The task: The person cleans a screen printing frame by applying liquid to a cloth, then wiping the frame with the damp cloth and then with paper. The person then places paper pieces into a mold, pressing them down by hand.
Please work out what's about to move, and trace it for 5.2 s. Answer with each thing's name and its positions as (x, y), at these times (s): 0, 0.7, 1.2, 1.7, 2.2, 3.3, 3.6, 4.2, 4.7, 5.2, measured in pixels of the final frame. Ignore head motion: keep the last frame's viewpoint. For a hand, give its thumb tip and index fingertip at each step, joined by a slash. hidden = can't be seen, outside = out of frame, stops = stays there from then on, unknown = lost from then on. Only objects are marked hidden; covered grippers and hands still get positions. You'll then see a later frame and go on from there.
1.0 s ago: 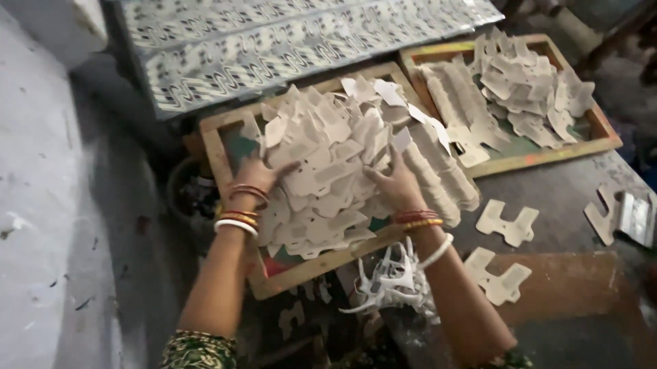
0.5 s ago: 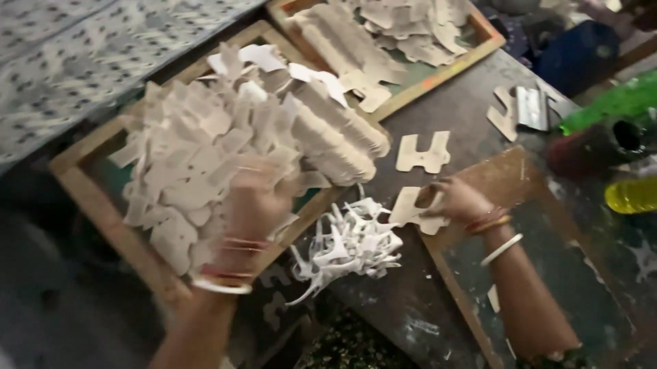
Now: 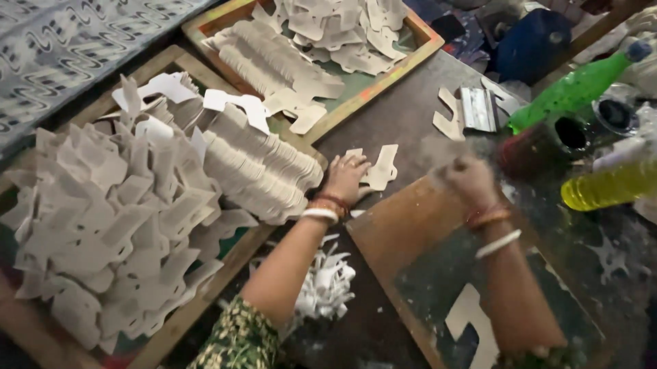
beige H-shaped paper cutout: (374, 169) (374, 145) (244, 162) (244, 162) (244, 162) (199, 195) (178, 233) (142, 287) stops
beige H-shaped paper cutout: (443, 159) (372, 74) hidden hidden hidden hidden hidden hidden hidden hidden
beige H-shaped paper cutout: (450, 115) (415, 52) hidden hidden hidden hidden hidden hidden hidden hidden
white H-shaped paper cutout: (239, 107) (239, 107) (253, 101) (319, 112) (266, 39) (111, 320) stops
left hand: (372, 194)/(370, 166) (364, 175)/(359, 156) (195, 300)/(179, 292) (327, 319)/(324, 281) (329, 312)/(321, 275) (327, 293)/(321, 257) (322, 286)/(315, 255) (307, 291)/(298, 267) (312, 314)/(305, 288) (280, 319)/(265, 289)
right hand: (445, 167)/(449, 170) (394, 87)/(413, 51) (270, 105)/(290, 104) (339, 128)/(343, 114) (298, 72)/(304, 60) (219, 184)/(204, 151) (182, 188)/(178, 180) (215, 242)/(211, 232) (220, 265)/(224, 254) (187, 276)/(194, 275)

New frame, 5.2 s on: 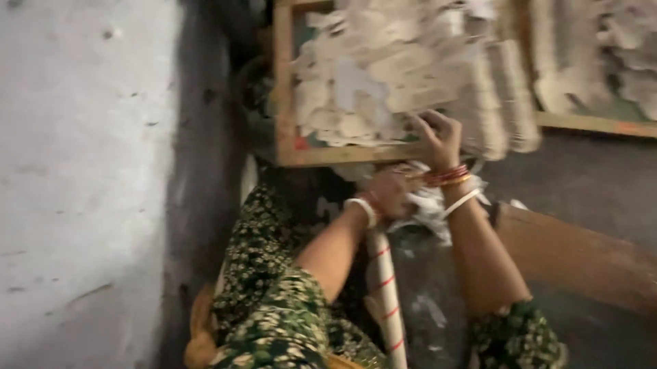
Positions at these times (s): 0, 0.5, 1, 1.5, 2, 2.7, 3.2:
brown wooden stool: hidden hidden (316, 304) (316, 304) (274, 338) (287, 342) (277, 310)
left hand: (417, 208)/(427, 180) (395, 216)/(408, 191) (394, 216)/(402, 191) (392, 222)/(406, 192) (243, 294)/(226, 282) (272, 283)/(254, 266) (255, 257)/(237, 240)
right hand: (416, 118)/(412, 125) (597, 276)/(577, 272) outside outside (463, 353)/(463, 349) (421, 337)/(426, 318) (424, 340)/(433, 335)

